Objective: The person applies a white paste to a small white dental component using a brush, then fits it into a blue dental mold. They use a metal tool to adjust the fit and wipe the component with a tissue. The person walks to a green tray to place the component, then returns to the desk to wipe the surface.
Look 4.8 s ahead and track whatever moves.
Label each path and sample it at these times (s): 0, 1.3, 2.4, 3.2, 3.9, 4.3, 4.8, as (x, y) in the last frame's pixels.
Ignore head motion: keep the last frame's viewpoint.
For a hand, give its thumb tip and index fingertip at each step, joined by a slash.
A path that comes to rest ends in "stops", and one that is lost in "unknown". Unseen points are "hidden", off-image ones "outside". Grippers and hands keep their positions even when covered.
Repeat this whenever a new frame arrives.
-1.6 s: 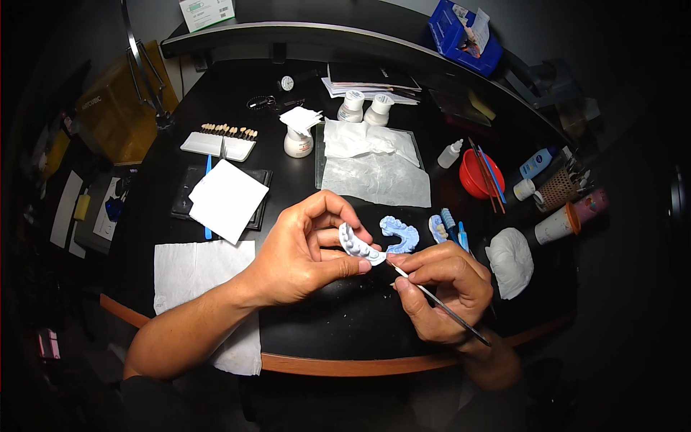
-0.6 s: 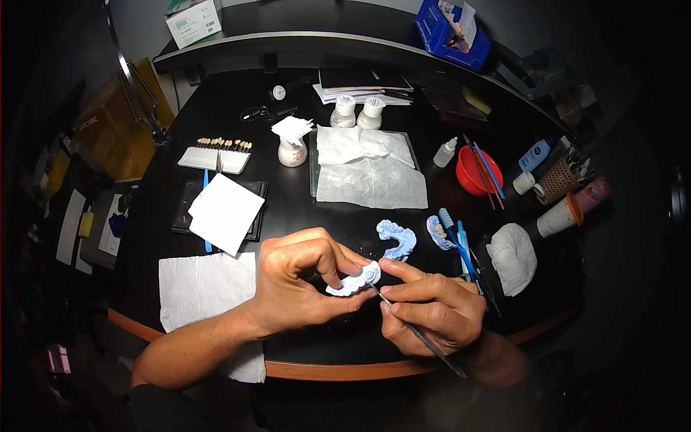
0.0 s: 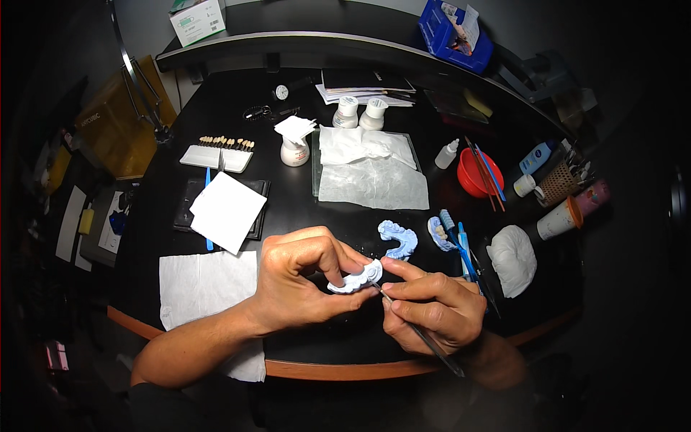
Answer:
small pale blue dental model segment: (357, 280) (355, 276) (355, 277) (354, 282) (323, 146) (324, 80) (236, 164)
metal carving tool: (419, 332) (416, 329) (420, 328) (422, 329) hidden hidden (461, 301)
blue full-arch dental mold: (401, 239) (401, 239) (401, 239) (401, 239) (397, 244) (414, 249) (438, 257)
blue toothbrush: (456, 238) (456, 238) (456, 238) (456, 238) (456, 238) (411, 228) (455, 261)
left hand: (370, 289)/(333, 285) (370, 291)/(330, 282) (364, 285)/(330, 283) (357, 289)/(328, 286) (334, 170)/(325, 144) (344, 120)/(321, 72) (239, 193)/(212, 139)
right hand: (383, 304)/(394, 303) (383, 302)/(388, 302) (383, 303)/(398, 305) (389, 303)/(401, 306) (403, 248)/(401, 239) (414, 241)/(419, 228) (463, 304)/(466, 295)

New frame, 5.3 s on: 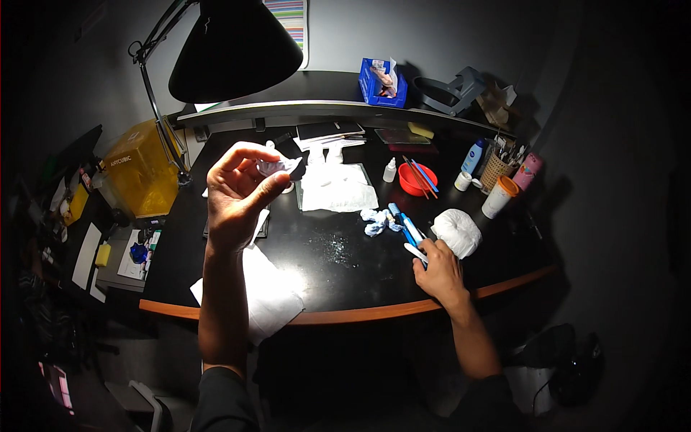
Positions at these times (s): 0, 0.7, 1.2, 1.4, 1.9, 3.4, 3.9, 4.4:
small pale blue dental model segment: (280, 167) (275, 165) (248, 181) (207, 220) (211, 282) (154, 412) (145, 372) (219, 383)
blue full-arch dental mold: (374, 221) (394, 212) stops
blue toothbrush: (404, 228) (409, 223) (414, 218) (414, 218) hidden hidden hidden hidden
white paper towel: (257, 294) (257, 294) (257, 289) (331, 298) (386, 257) (115, 341) (168, 352) (168, 352)
left hand: (285, 180)/(274, 158) (287, 179)/(276, 155) (243, 197)/(229, 168) (205, 236)/(192, 207) (211, 296)/(197, 276) (157, 419)/(142, 409) (151, 379)/(143, 378) (223, 383)/(211, 380)
right hand: (415, 260)/(421, 249) (399, 228)/(400, 217) (277, 320)/(263, 310) (345, 327)/(344, 318) (367, 273)/(389, 245) (122, 341)/(126, 346) (319, 259)/(302, 264) (219, 373)/(218, 368)

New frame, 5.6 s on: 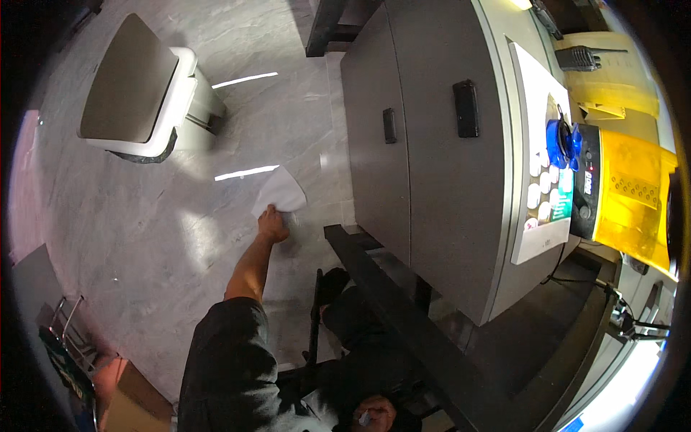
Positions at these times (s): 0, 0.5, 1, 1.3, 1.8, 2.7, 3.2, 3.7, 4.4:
small pale blue dental model segment: (365, 419) (362, 403) (366, 420) (369, 429) outside outside hidden hidden hidden
white paper towel: (280, 194) (349, 294) outside outside outside hidden hidden hidden hidden
left hand: (290, 231)/(286, 216) (328, 289)/(327, 283) outside (527, 413)/(527, 402) outside/(503, 431) unknown
right hand: (378, 400)/(368, 396) (373, 398)/(361, 391) (353, 394)/(344, 390) (379, 425)/(369, 420) outside outside unknown

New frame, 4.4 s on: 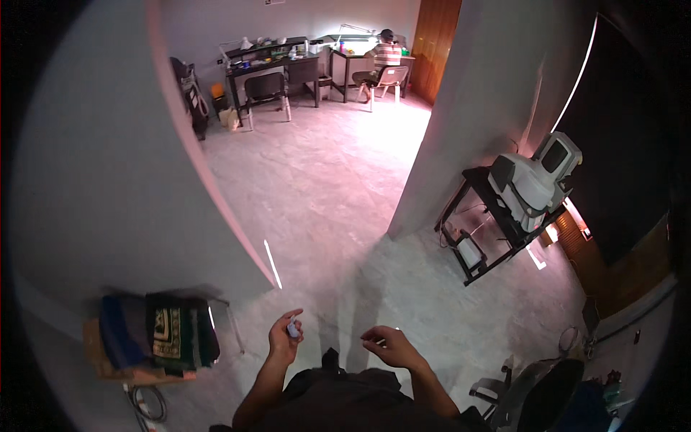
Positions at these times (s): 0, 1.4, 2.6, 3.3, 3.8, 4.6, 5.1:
small pale blue dental model segment: (293, 329) hidden (410, 71) (417, 66) (430, 62) (416, 53) (408, 51)
left hand: (288, 320)/(299, 311) (366, 97)/(367, 98) (412, 70)/(414, 72) (418, 65)/(420, 67) (431, 62)/(432, 62) (416, 54)/(416, 54) (391, 52)/(389, 51)
right hand: (366, 342)/(365, 336) (401, 108)/(402, 108) (439, 33)/(439, 32) (432, 68)/(431, 68) (438, 67)/(438, 68) (417, 52)/(417, 53) (409, 51)/(409, 51)

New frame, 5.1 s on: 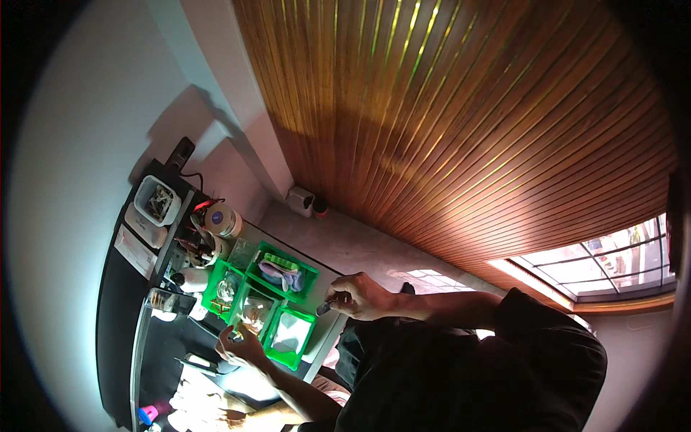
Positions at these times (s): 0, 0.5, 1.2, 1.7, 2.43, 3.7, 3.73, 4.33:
small pale blue dental model segment: (325, 307) (311, 309) (321, 313) (319, 316) hidden hidden hidden hidden
clear container lid: (254, 310) (260, 308) (260, 315) (253, 320) (250, 325) (253, 323) (255, 322) (256, 316)
left hand: (240, 322)/(232, 327) (259, 313)/(243, 322) (257, 310)/(257, 299) (255, 315)/(253, 313) (253, 324)/(252, 314) (262, 317)/(255, 307) (261, 316)/(255, 306) (221, 321)/(226, 326)
right hand: (333, 304)/(329, 299) (316, 310)/(314, 305) (325, 311)/(323, 307) (326, 312)/(324, 310) (270, 306)/(267, 300) (306, 285)/(300, 282) (318, 280)/(311, 277) (398, 298)/(394, 294)

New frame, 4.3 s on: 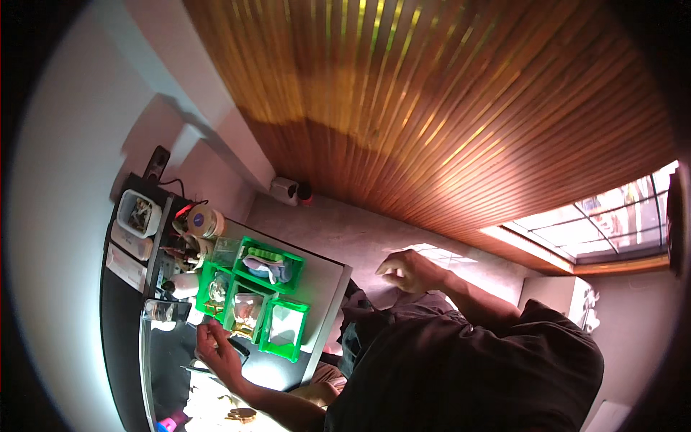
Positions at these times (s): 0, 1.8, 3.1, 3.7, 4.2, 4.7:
left hand: (212, 321)/(218, 325) (569, 336)/(569, 335) outside outside outside outside

